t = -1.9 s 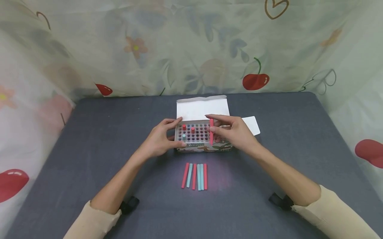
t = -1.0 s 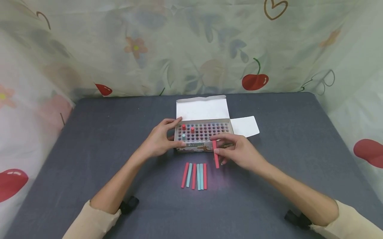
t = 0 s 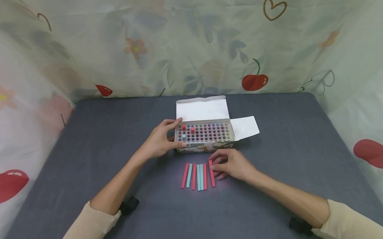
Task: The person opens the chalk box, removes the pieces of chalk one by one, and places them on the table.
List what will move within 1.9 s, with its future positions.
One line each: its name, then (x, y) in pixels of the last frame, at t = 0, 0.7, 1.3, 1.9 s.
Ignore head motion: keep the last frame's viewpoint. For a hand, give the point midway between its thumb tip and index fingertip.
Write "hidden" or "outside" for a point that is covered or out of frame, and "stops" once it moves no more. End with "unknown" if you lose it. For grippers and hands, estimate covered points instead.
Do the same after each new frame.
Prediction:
right hand: (209, 163) (208, 164) (207, 161) (207, 147)

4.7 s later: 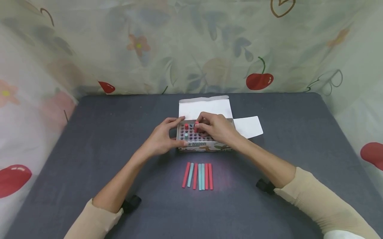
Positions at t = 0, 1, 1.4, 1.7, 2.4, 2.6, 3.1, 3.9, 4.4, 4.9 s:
pink chalk stick: (196, 127) (203, 121) (210, 125) (213, 131) (219, 148) (220, 152) (220, 166) (217, 174) (214, 176) (214, 176)
right hand: (196, 127) (204, 115) (210, 117) (212, 121) (217, 136) (217, 141) (216, 155) (213, 163) (213, 163) (211, 158)

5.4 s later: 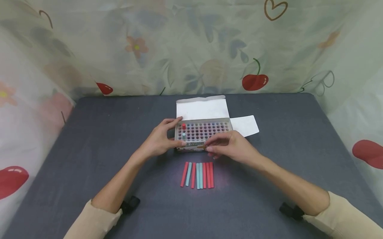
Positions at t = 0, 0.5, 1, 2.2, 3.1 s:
right hand: (206, 148) (202, 135) (195, 126) (184, 126) (185, 124)

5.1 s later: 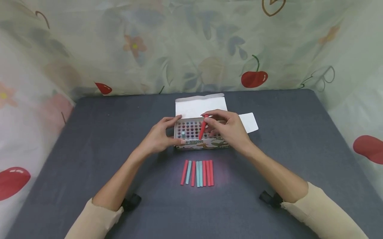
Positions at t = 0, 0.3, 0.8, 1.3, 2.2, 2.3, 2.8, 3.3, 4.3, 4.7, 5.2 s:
red chalk stick: (203, 127) (208, 137) (215, 150) (220, 160) (216, 171) stops
right hand: (204, 120) (208, 129) (213, 141) (217, 149) (213, 158) (213, 158) (213, 159) (212, 153) (197, 128) (193, 128) (184, 132)

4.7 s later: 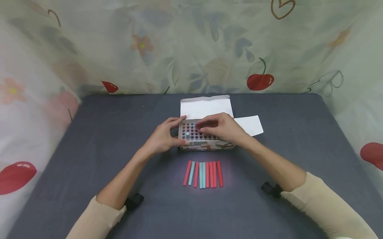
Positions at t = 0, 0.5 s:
right hand: (198, 129) (189, 133)

